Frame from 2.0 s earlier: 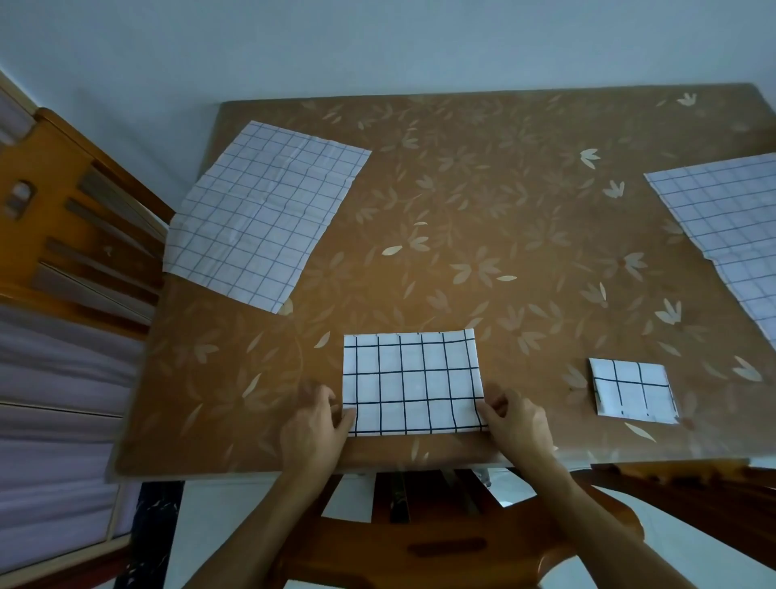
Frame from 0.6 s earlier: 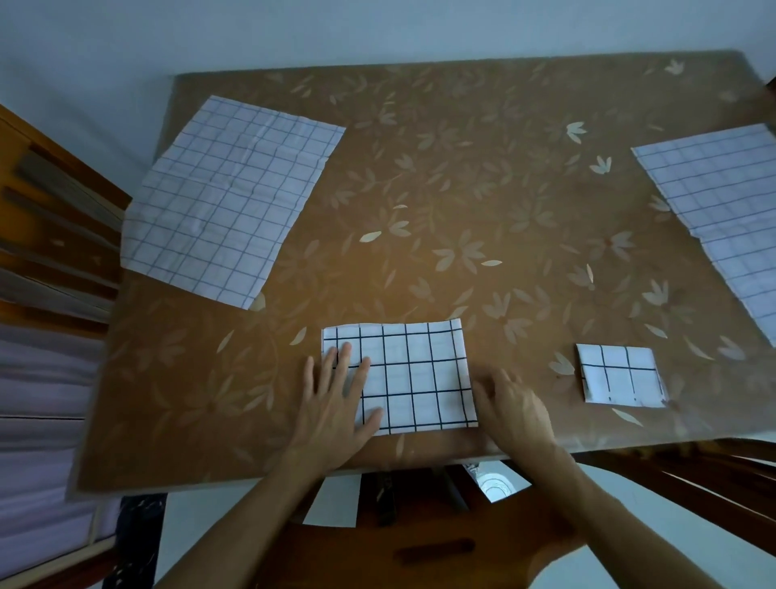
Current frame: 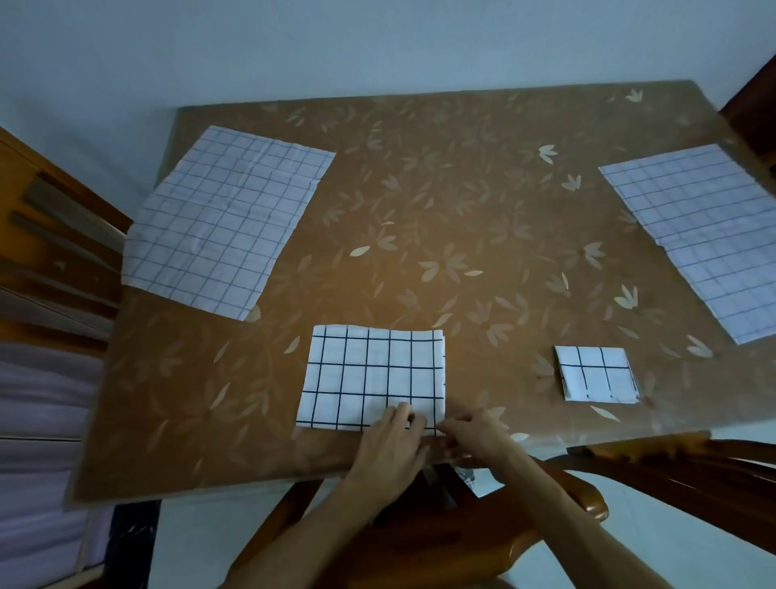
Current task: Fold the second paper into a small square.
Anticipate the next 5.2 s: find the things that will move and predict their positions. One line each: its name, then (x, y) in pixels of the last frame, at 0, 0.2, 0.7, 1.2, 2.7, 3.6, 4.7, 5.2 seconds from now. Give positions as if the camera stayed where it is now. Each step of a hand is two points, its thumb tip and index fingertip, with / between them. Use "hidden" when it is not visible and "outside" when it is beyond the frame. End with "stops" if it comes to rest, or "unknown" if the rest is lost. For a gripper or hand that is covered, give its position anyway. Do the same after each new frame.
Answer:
white cloth with black grid: (375, 379) (374, 379) (382, 382) (373, 376) (392, 392) (389, 390) (383, 391) (394, 399)
left hand: (429, 441)/(426, 416) (426, 442)/(427, 420) (429, 451)/(435, 440) (381, 419)/(378, 425) (343, 399)/(344, 391) (350, 405)/(332, 377) (375, 398)/(373, 375) (370, 391)/(353, 397)
right hand: (443, 429)/(444, 444) (445, 440)/(449, 452) (467, 432)/(453, 391) (410, 415)/(418, 416) (436, 375)/(443, 379) (431, 367)/(444, 374) (404, 390)/(414, 352) (414, 424)/(394, 392)

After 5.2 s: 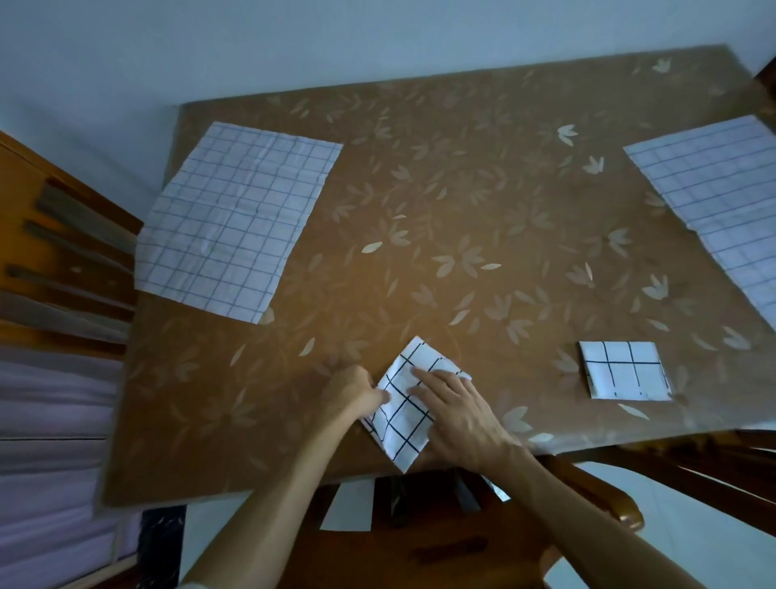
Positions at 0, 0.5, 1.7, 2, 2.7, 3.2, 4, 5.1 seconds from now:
white cloth with black grid: (413, 401) (395, 388) (399, 379) (397, 383) (400, 381) (397, 385) (397, 387) (397, 392)
left hand: (388, 393)/(371, 400) (378, 405)/(367, 395) (377, 406)/(374, 411) (376, 405)/(373, 424) (406, 405)/(402, 369) (390, 420)/(380, 380) (382, 405)/(377, 401) (376, 415)/(375, 388)
right hand: (434, 427)/(413, 394) (431, 439)/(418, 398) (433, 380)/(440, 363) (427, 370)/(435, 369) (417, 378)/(418, 354) (416, 394)/(423, 355) (422, 395)/(418, 361) (400, 404)/(396, 364)

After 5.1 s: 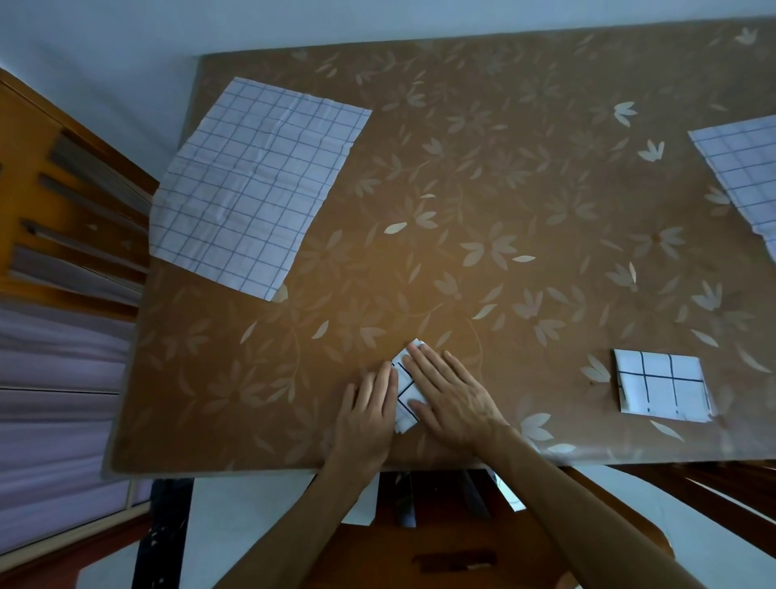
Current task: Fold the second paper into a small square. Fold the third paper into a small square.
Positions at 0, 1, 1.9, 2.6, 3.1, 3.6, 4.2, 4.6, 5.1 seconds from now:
white cloth with black grid: (411, 385) (444, 384) (430, 386) (437, 382) stops
left hand: (388, 407)/(388, 379) (411, 380)/(431, 357) (398, 408)/(394, 366) (300, 500)/(279, 436) outside/(20, 532) outside (92, 303)/(105, 281) (162, 270)/(177, 257) (197, 276)/(205, 254)
right hand: (413, 399)/(413, 356) (456, 380)/(457, 347) (462, 394)/(471, 360) (408, 503)/(411, 451) outside/(163, 526) (21, 496)/(41, 442) (192, 292)/(197, 260) (230, 283)/(232, 247) (250, 297)/(250, 271)

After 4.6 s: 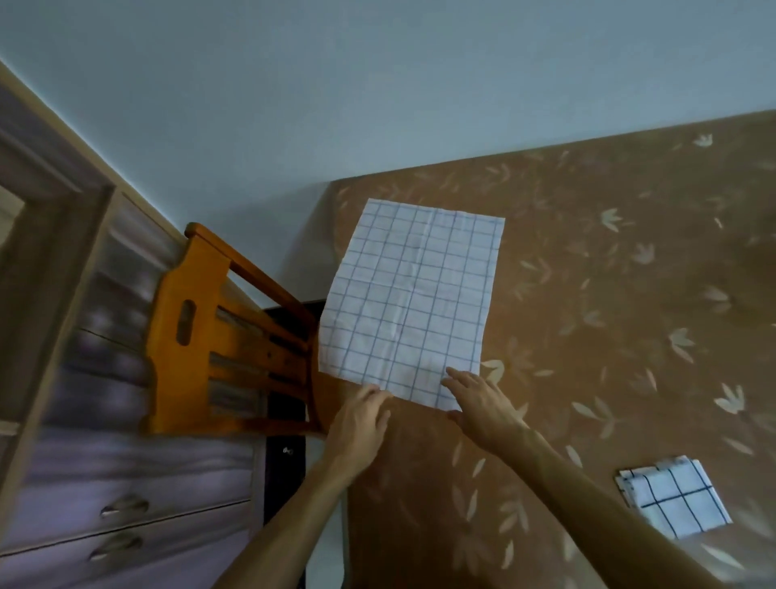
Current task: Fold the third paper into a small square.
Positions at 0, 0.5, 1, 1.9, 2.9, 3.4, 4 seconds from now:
white cloth with black grid: (412, 300) (409, 296) (405, 298) (447, 398) (436, 412) (432, 403) (428, 401)
left hand: (387, 403)/(389, 385) (385, 395)/(390, 372) (396, 383)/(389, 375) (355, 467)/(362, 462) (340, 415)/(336, 439) (340, 386)/(338, 400) (385, 392)/(377, 373)
right hand: (449, 408)/(440, 370) (451, 415)/(444, 387) (454, 382)/(449, 383) (544, 496)/(550, 471) (516, 386)/(520, 400) (493, 351)/(503, 364) (475, 356)/(480, 343)

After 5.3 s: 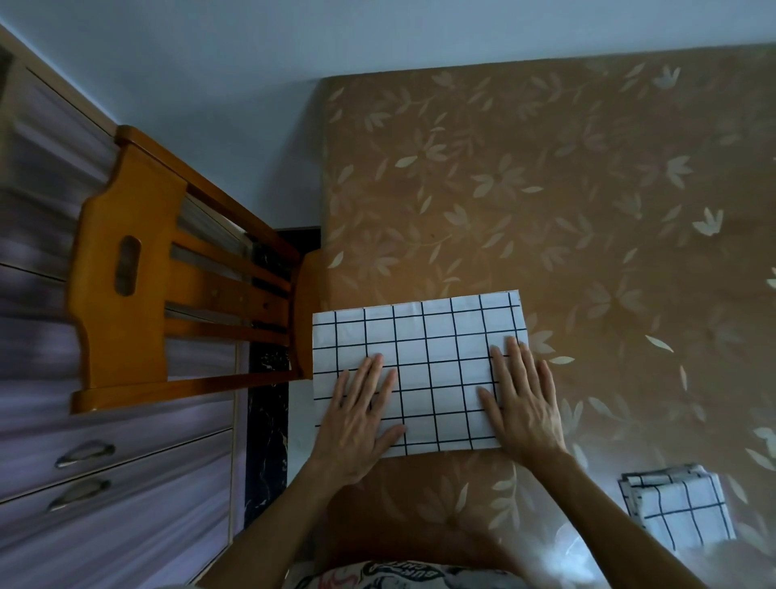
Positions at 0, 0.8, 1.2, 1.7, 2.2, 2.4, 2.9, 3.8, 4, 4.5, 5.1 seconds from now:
white cloth with black grid: (422, 375) (422, 390) (429, 410) (466, 428) (488, 472) (482, 479) (440, 464) (445, 462) (444, 462) stops
left hand: (405, 422)/(387, 368) (320, 427)/(308, 414) (339, 468)/(335, 459) (393, 512)/(405, 504) (385, 477)/(399, 440) (392, 489)/(402, 487) (379, 509)/(363, 486) (378, 505)/(363, 496) (377, 501)/(362, 493) (374, 495)/(360, 494) (392, 482)/(390, 461)
right hand: (485, 390)/(501, 349) (424, 458)/(422, 426) (405, 517)/(387, 469) (456, 512)/(451, 482) (523, 546)/(518, 575) (537, 546)/(520, 545) (518, 496)/(524, 513) (529, 484)/(535, 467) stops

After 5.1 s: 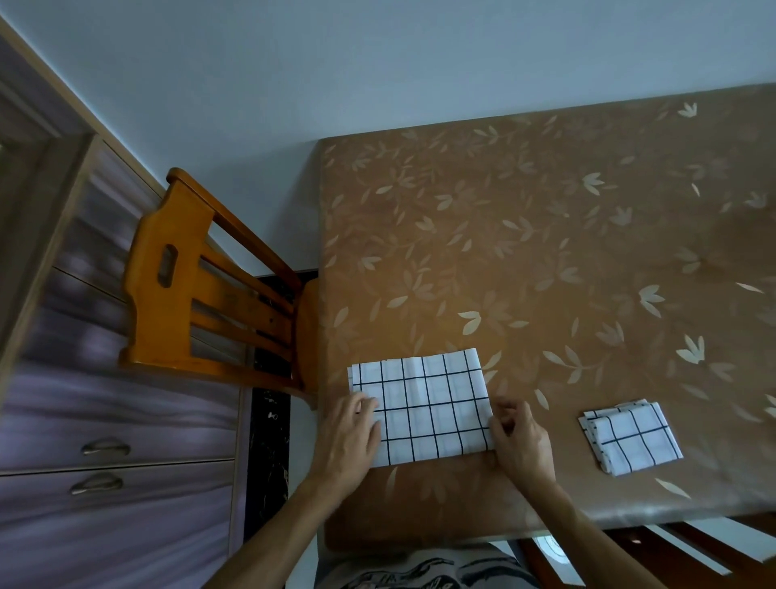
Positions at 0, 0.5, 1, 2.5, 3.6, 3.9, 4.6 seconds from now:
white cloth with black grid: (420, 408) (419, 405) (415, 407) (418, 421) (441, 422) (442, 419) (440, 404)
left hand: (379, 421)/(377, 407) (420, 433)/(425, 393) (396, 450)/(387, 401) (442, 468)/(459, 456) (414, 465)/(415, 444) (393, 466)/(401, 444) (395, 419)/(392, 416)
right hand: (494, 417)/(501, 409) (453, 417)/(446, 377) (462, 400)/(478, 363) (483, 452)/(479, 411) (490, 472)/(477, 455) (486, 449)/(478, 444) (478, 427)/(489, 396)

